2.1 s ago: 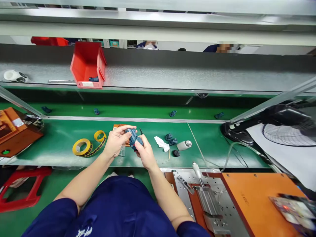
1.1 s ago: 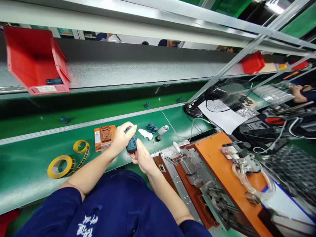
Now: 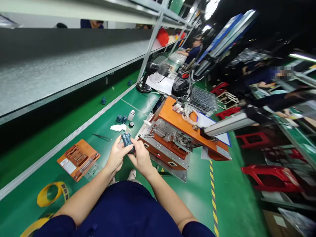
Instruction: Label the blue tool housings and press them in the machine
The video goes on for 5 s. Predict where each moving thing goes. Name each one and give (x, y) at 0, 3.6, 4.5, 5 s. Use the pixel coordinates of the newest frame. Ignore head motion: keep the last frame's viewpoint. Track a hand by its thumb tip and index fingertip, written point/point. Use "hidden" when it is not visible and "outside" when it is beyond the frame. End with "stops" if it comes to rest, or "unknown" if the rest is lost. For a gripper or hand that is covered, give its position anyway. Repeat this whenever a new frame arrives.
blue tool housing: (127, 142) (159, 167) stops
left hand: (132, 146)/(127, 135) (162, 171)/(156, 162) (159, 170)/(155, 161) (162, 171)/(158, 163)
right hand: (129, 154)/(128, 140) (161, 167)/(161, 163) stops

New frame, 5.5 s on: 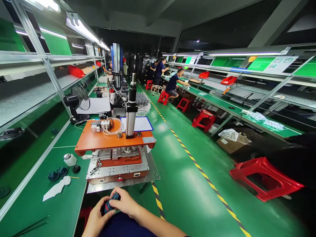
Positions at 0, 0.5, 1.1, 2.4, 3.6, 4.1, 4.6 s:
blue tool housing: (111, 203) (112, 203) (115, 199) (117, 167) (133, 156) (133, 156) hidden
blue tool housing: hidden hidden hidden hidden (149, 163) (135, 180) (117, 202)
left hand: (114, 209)/(111, 199) (115, 209)/(112, 197) (117, 204)/(114, 194) (122, 168)/(118, 163) (89, 166)/(87, 169) (87, 174)/(83, 176) (120, 213)/(116, 197)
right hand: (111, 204)/(111, 199) (113, 203)/(112, 199) (115, 199)/(114, 194) unknown

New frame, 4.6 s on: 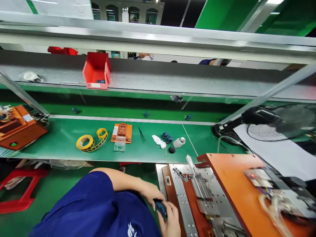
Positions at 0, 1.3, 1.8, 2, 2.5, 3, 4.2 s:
blue tool housing: (160, 209) (118, 114) stops
blue tool housing: (147, 115) (145, 113) (131, 120) (128, 130) (123, 126) stops
clear hinged jig cover: (119, 144) (119, 144) (119, 144) (120, 145) (121, 146) (121, 145) (125, 139)
left hand: (153, 213)/(164, 206) (148, 113)/(147, 111) (130, 114)/(136, 120) (127, 125)/(132, 130) (118, 139)/(117, 143) (114, 136)/(117, 137) (101, 136)/(102, 132)

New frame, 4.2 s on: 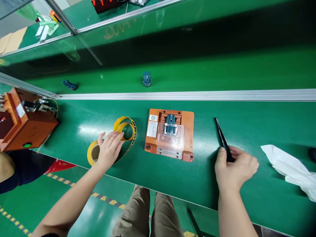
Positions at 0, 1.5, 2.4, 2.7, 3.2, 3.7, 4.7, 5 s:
black tweezers: (223, 140) (168, 133) (150, 131) (159, 128) (201, 111) (199, 109) (200, 110) (241, 122)
small black label with red lettering: hidden (129, 143) (130, 148) (133, 146) (170, 131) stops
left hand: (120, 142)/(121, 135) (126, 145)/(126, 146) (130, 149)/(130, 150) (127, 141)/(129, 139) (137, 131)/(126, 119) (169, 160)/(173, 147) (167, 154)/(176, 137) (174, 149)/(169, 122)
right hand: (220, 150)/(227, 150) (141, 136)/(147, 133) (137, 140)/(142, 137) (143, 138)/(148, 135) (180, 121)/(184, 119) (179, 120)/(183, 118) (182, 118)/(186, 117) (221, 129)/(221, 125)

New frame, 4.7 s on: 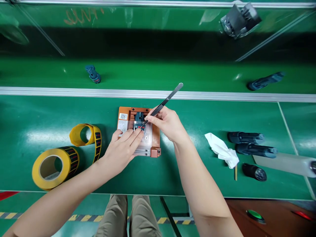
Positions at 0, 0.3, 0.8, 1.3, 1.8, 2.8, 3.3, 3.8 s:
black tweezers: (162, 105) (192, 116) (185, 130) stops
clear hinged jig cover: (143, 140) (140, 136) (139, 166) (139, 167) (137, 164) (137, 185) stops
left hand: (137, 152)/(144, 134) (143, 147)/(137, 119) (132, 180)/(137, 173) (127, 176)/(136, 174) (129, 174)/(134, 171) unknown
right hand: (149, 115)/(152, 113) (179, 123)/(180, 120) (165, 137)/(160, 128) (146, 132)/(137, 128) (132, 134)/(141, 121) unknown

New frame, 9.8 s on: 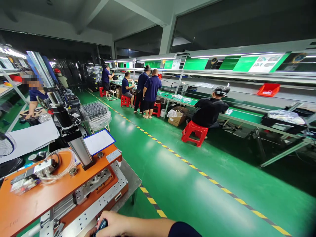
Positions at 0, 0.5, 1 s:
blue tool housing: (101, 227) (102, 228) (99, 236)

